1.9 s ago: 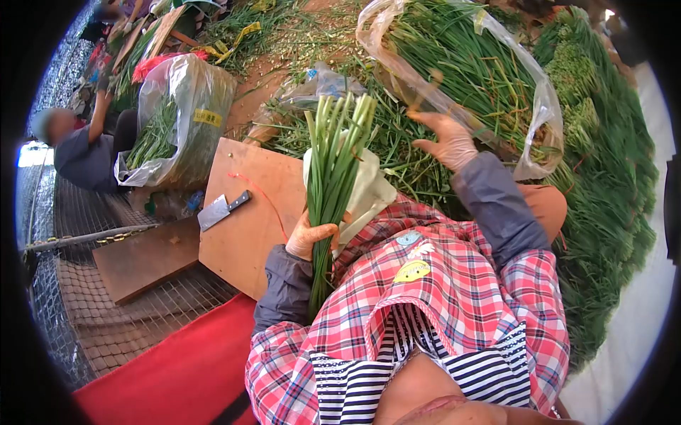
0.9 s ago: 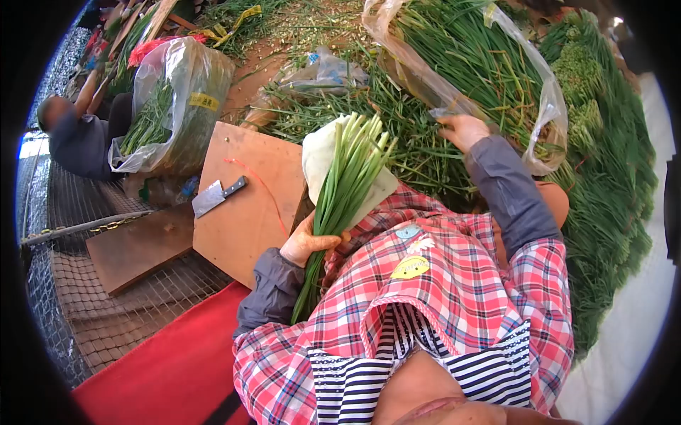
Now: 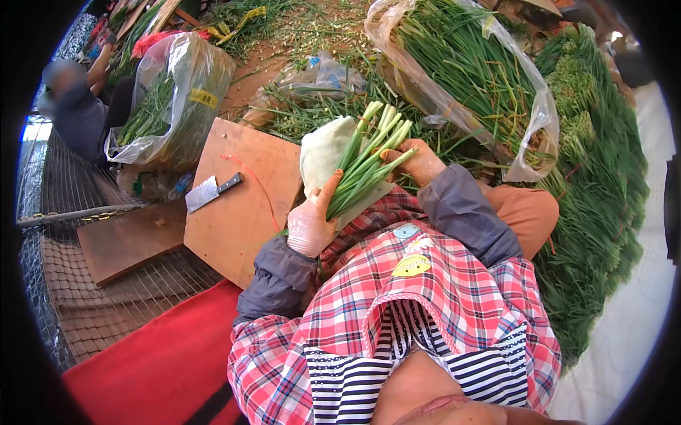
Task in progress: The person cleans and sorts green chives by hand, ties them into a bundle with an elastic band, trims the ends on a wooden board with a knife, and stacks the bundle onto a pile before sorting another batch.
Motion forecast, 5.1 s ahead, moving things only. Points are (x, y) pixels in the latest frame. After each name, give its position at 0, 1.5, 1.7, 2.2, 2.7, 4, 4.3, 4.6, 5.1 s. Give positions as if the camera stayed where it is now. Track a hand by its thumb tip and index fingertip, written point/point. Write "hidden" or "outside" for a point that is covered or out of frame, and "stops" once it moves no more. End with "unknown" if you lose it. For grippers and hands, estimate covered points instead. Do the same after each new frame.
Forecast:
slim bunch of green chives: (353, 178) (357, 207) (363, 206) (350, 189) (356, 182) (325, 197) (329, 193) (337, 193) (350, 200)
left hand: (332, 218)/(337, 175) (323, 237)/(341, 199) (332, 235)/(343, 200) (340, 223)/(347, 212) (343, 221)/(357, 220) (314, 234)/(330, 232) (322, 234)/(332, 224) (330, 235)/(340, 235) (335, 241)/(352, 240)
right hand: (382, 152)/(378, 156) (396, 158)/(393, 148) (410, 159)/(408, 154) (431, 121)/(429, 109) (391, 148)/(389, 110) (463, 145)/(461, 140) (405, 152)/(398, 131) (397, 145)/(394, 141) (394, 172)/(376, 145)

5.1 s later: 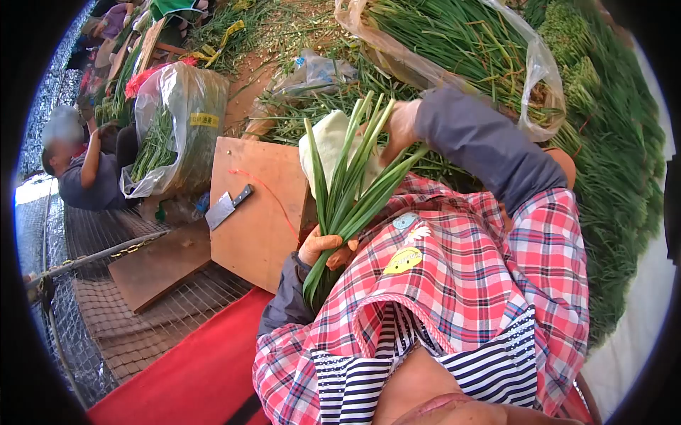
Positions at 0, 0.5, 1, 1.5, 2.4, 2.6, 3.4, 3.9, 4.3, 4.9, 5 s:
slim bunch of green chives: (343, 197) (330, 190) (380, 156) (414, 104) (396, 53) (394, 29) (321, 72) (314, 92) (284, 111) (341, 110) (344, 114)
left hand: (333, 240)/(352, 236) (329, 226)/(341, 212) (364, 188)/(380, 185) (374, 188)/(384, 178) (367, 55)/(302, 2) (382, 58)/outside (305, 44)/(292, 38) (300, 71)/(297, 65) (240, 99)/(237, 92) (354, 108)/(353, 85) (356, 112)/(358, 87)
right hand: (384, 159)/(363, 134) (440, 138)/(441, 104) (402, 97)/(373, 89) outside outside outside (394, 106)/(377, 86) (435, 88)/(430, 77) (473, 122)/(472, 115) (312, 65)/(314, 63) (307, 53)/(310, 58)

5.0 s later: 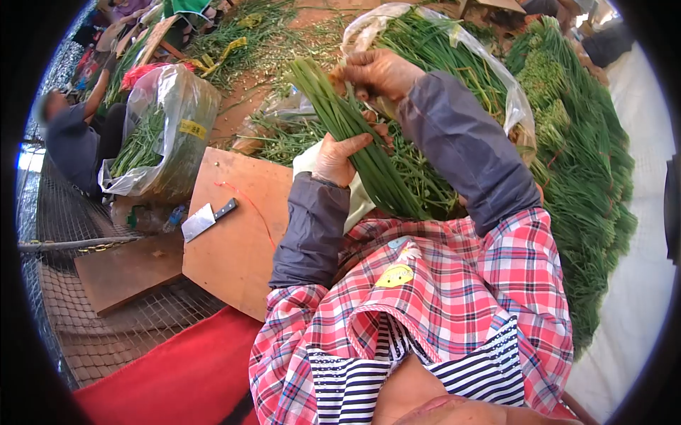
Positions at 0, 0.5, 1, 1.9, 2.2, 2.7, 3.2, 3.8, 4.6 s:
slim bunch of green chives: (356, 138) (364, 143) (327, 139) (305, 129) (315, 126) (312, 130) (266, 137) (201, 230) (232, 213)
left hand: (369, 138)/(371, 115) (379, 134)/(376, 123) (270, 121)/(265, 114) (230, 145)/(230, 141) (234, 143)/(232, 138) (241, 138)/(239, 134) (188, 158)/(188, 156) (209, 211)/(201, 198) (241, 211)/(219, 192)
right hand: (333, 73)/(333, 79) (349, 95)/(352, 79) (433, 88)/(433, 86) (414, 116)/(405, 117) (392, 110)/(397, 100) (371, 112)/(379, 98) (412, 103)/(418, 101) (425, 176)/(421, 156) (449, 147)/(448, 148)

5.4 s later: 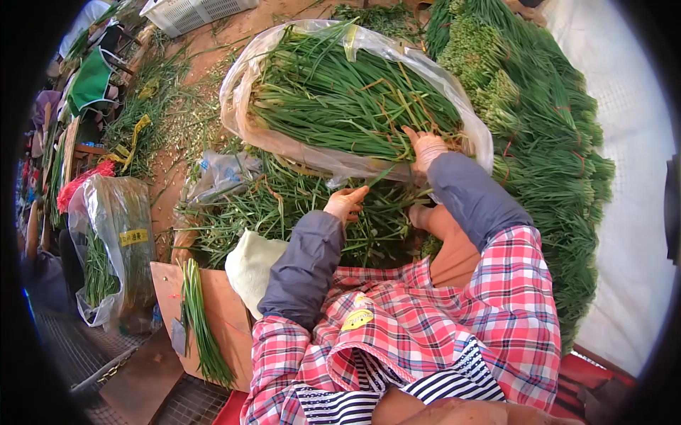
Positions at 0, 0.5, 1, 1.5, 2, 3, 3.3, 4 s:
thick bunch of green chives: hidden (366, 128) (357, 131) (372, 92) (372, 99) (400, 102) (399, 122) (261, 156)
clear plastic bag of chives: (353, 98) (353, 108) (358, 112) (360, 118) (358, 110) stops
left hand: (363, 185)/(358, 189) (371, 185)/(371, 179) (367, 212)/(370, 201) (361, 208)/(357, 215) (398, 180)/(400, 175) (404, 178)/(406, 174) (404, 153)/(419, 146) (285, 228)/(324, 182)
right hand: (413, 166)/(408, 124) (411, 158)/(409, 124) (414, 146)/(411, 115) (431, 122)/(430, 92) (425, 160)/(427, 108) (448, 126)/(440, 103) (429, 176)/(423, 150) (435, 143)/(430, 138)

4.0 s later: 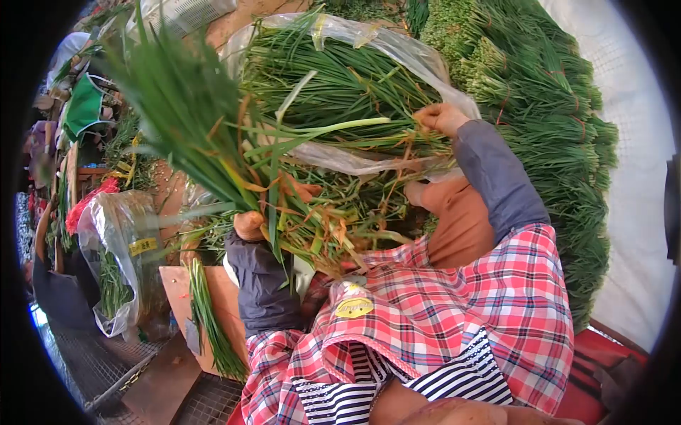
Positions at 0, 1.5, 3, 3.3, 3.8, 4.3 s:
thick bunch of green chives: (229, 154) (280, 255) (281, 290) (283, 282) (266, 307) (295, 302)
left hand: (255, 218)/(293, 172) (282, 262)/(331, 259) (306, 339)/(298, 318) (301, 343)/(297, 325) (284, 361)/(281, 338) (289, 352)/(279, 331)
right hand: (420, 122)/(416, 117) (288, 240)/(273, 226) (305, 239)/(320, 180) (304, 200)/(305, 187) (361, 186)/(351, 166) (328, 175)/(322, 179)

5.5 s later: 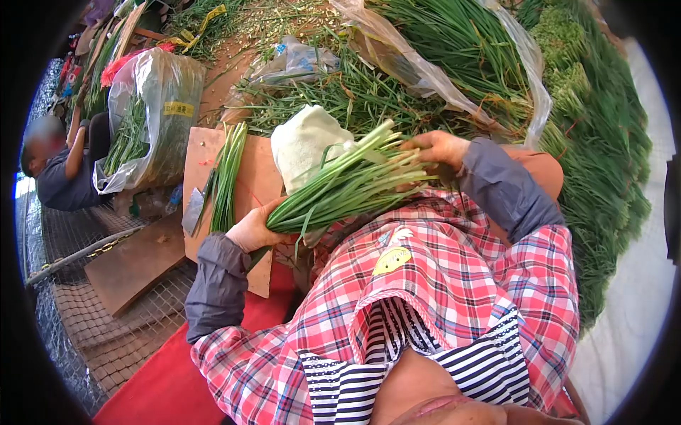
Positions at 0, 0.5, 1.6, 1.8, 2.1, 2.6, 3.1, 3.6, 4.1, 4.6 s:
thick bunch of green chives: (335, 191) (319, 184) (311, 172) (314, 172) (316, 169) (321, 168) (318, 171) (328, 166) stops
left hand: (288, 236)/(294, 203) (293, 246)/(302, 223) (305, 228)/(313, 206) (311, 230)/(318, 208) (317, 230)/(321, 209) (320, 227)/(322, 208) (323, 225)/(326, 208) stops
right hand: (412, 160)/(399, 153) (432, 105)/(431, 94) (430, 104)/(428, 84) (369, 138)/(367, 87) (352, 88)/(348, 91) (429, 90)/(424, 76) (342, 131)/(356, 99) (394, 74)/(388, 78) (374, 125)/(381, 127) (371, 111)/(378, 97)

